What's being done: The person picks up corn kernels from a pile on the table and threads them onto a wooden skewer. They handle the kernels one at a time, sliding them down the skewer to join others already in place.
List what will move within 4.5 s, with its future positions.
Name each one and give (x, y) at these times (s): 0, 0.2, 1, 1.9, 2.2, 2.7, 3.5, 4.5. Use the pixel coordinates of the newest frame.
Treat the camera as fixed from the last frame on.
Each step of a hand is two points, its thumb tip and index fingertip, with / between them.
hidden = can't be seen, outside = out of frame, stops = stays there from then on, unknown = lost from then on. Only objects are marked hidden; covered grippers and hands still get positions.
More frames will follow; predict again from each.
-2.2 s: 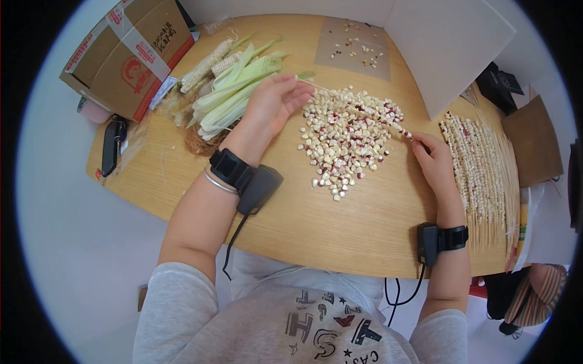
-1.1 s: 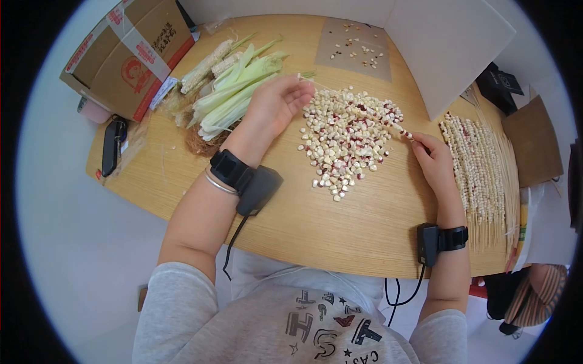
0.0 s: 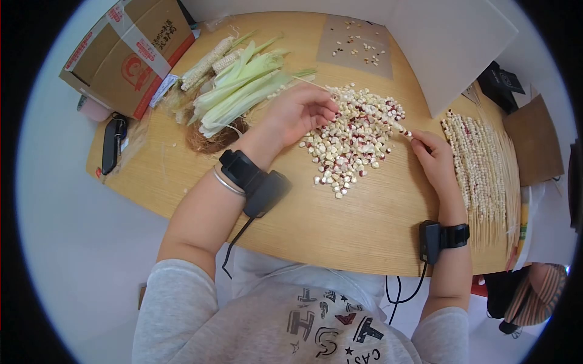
wooden skewer with corn kernels: (357, 106) (356, 106) (364, 109) (363, 107) (363, 107) (373, 98) (371, 99) (362, 107)
pale corn kernel: hidden hidden hidden hidden hidden hidden (335, 121) (297, 81)
left hand: (325, 93)/(328, 97) (330, 97)/(334, 101) (329, 119)/(336, 112) (303, 86)/(307, 80) (302, 88)/(306, 80) (318, 94)/(326, 86) (334, 127)/(334, 117) (292, 83)/(295, 77)

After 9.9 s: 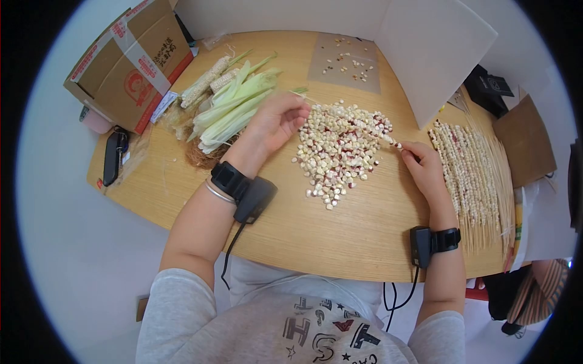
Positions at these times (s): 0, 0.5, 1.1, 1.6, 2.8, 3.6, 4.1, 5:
pale corn kernel: (304, 98) (324, 106) hidden hidden hidden hidden hidden hidden
pale corn kernel: hidden hidden hidden (319, 115) hidden (287, 97) (289, 95) (291, 93)
left hand: (299, 97)/(301, 98) (319, 112)/(321, 110) (338, 150)/(342, 137) (319, 120)/(321, 117) (284, 96)/(284, 95) (283, 96)/(287, 94) (286, 97)/(289, 94) (288, 95)/(290, 93)

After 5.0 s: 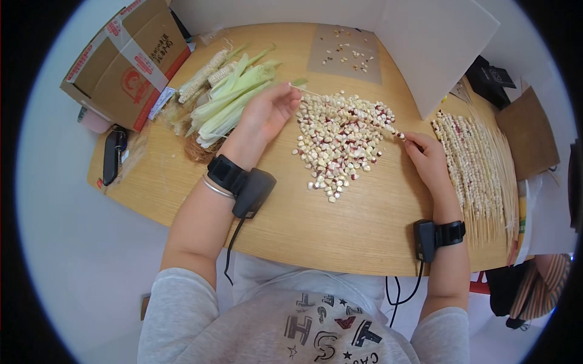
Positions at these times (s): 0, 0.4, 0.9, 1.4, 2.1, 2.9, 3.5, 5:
pale corn kernel: (290, 84) (293, 81) (296, 78) (288, 76) (298, 91) (303, 88) (324, 100) hidden
left hand: (287, 86)/(289, 84) (291, 82)/(292, 82) (290, 82)/(295, 80) (293, 83)/(300, 88) (283, 86)/(301, 87) (288, 84)/(308, 81) (316, 96)/(333, 100) (317, 106)/(320, 104)

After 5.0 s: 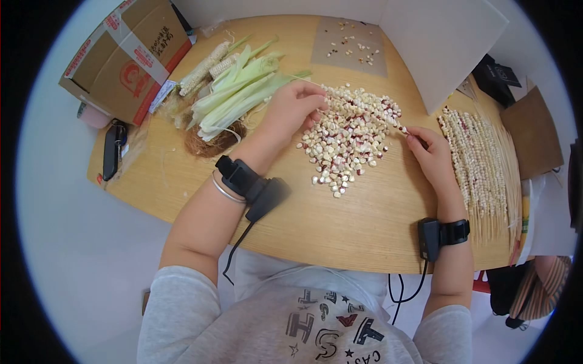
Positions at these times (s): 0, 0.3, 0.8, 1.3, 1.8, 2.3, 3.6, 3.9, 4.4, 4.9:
pale corn kernel: (326, 99) (311, 90) (288, 78) (288, 77) (287, 78) (288, 80) (292, 74) (293, 73) (307, 82) (322, 89)
left hand: (322, 99)/(325, 97) (292, 81)/(298, 79) (284, 80)/(287, 75) (283, 78)/(287, 75) (282, 77)/(286, 76) (282, 78)/(286, 76) (287, 72)/(288, 75) (290, 73)/(291, 76) (302, 81)/(302, 84) (317, 90)/(316, 93)

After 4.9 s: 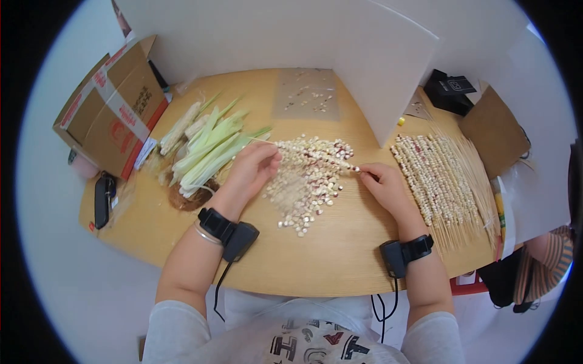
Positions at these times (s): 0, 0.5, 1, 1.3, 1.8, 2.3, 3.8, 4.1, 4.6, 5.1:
wooden skewer with corn kernels: (308, 155) (314, 144) (315, 147) (316, 147) (315, 147) (314, 149) (310, 150) (307, 153) stops
pale corn kernel: hidden hidden hidden hidden (275, 159) (261, 151) (250, 141) stops
left hand: (274, 147)/(273, 150) (294, 179)/(288, 158) (293, 166)/(290, 166) (284, 154)/(284, 149) (274, 156)/(277, 142) (269, 158)/(277, 147) (247, 140)/(251, 136) stops

